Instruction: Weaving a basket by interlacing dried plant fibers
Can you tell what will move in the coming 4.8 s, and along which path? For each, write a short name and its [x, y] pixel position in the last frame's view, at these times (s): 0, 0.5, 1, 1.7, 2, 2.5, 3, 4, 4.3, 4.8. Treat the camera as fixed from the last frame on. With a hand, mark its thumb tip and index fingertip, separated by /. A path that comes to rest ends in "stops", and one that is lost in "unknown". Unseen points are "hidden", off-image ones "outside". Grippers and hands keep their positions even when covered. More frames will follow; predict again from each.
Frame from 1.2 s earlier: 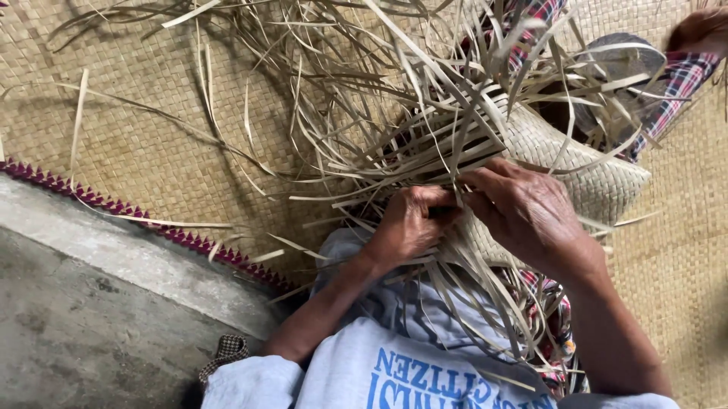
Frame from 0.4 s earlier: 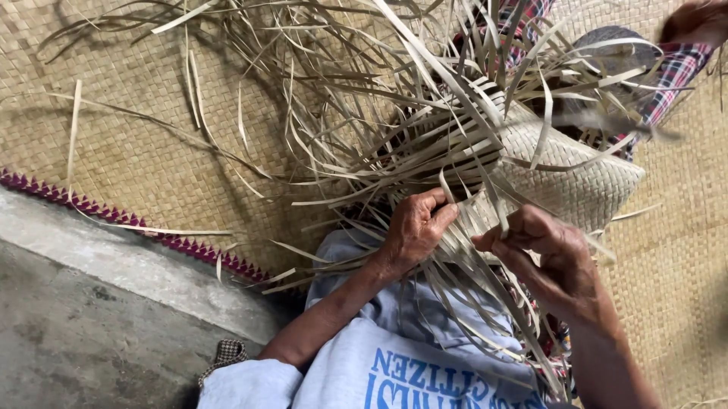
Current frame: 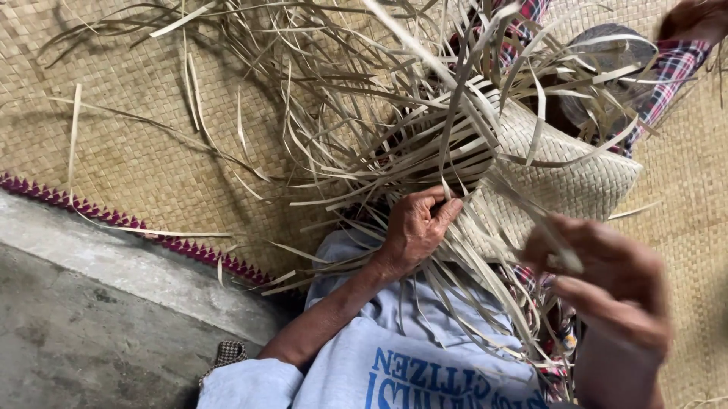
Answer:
left hand: [458, 205]/[456, 212] [460, 205]/[462, 210] [469, 214]/[466, 212] [471, 209]/[459, 218] [470, 207]/[467, 213] [465, 203]/[453, 189] [466, 206]/[461, 205] [472, 202]/[465, 207] [471, 201]/[464, 203] [476, 202]/[483, 191]
right hand: [557, 289]/[577, 227] [478, 228]/[489, 227] [474, 202]/[476, 210] [475, 199]/[470, 187] [458, 199]/[477, 194] [507, 214]/[519, 191] [510, 252]/[509, 240] [483, 199]/[496, 213] [496, 219]/[498, 207] [610, 326]/[644, 281]

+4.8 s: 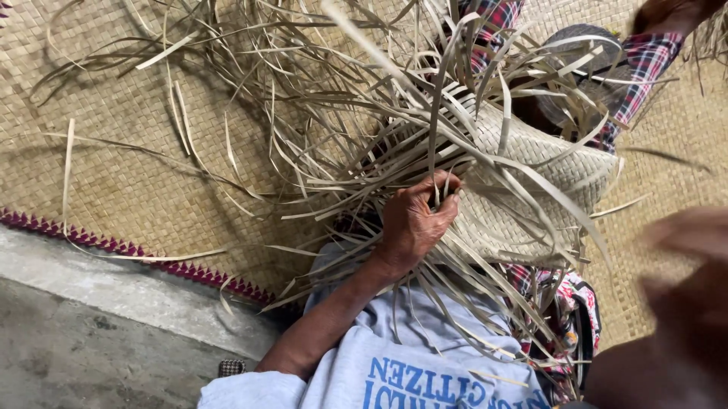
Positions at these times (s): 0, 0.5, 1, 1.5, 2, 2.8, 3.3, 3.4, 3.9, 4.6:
partly woven straw basket: [495, 175] [491, 175] [492, 175] [491, 173] [498, 174] [511, 177] [511, 179] [513, 181] [502, 177] [500, 170]
left hand: [455, 200]/[460, 188] [452, 198]/[458, 187] [454, 195]/[461, 184] [454, 193]/[457, 185] [464, 179]/[452, 168] [382, 55]/[391, 75] [414, 105]/[383, 75] [431, 140]/[403, 116] [464, 183]/[438, 174] [483, 169]/[453, 155]
right hand: [591, 309]/[614, 260] [465, 225]/[463, 192] [471, 215]/[467, 193] [475, 213]/[477, 195] [443, 242]/[488, 220] [554, 335]/[556, 322] [611, 364]/[628, 330] [629, 333]/[640, 309] [503, 174]/[500, 168] [505, 171]/[489, 161]

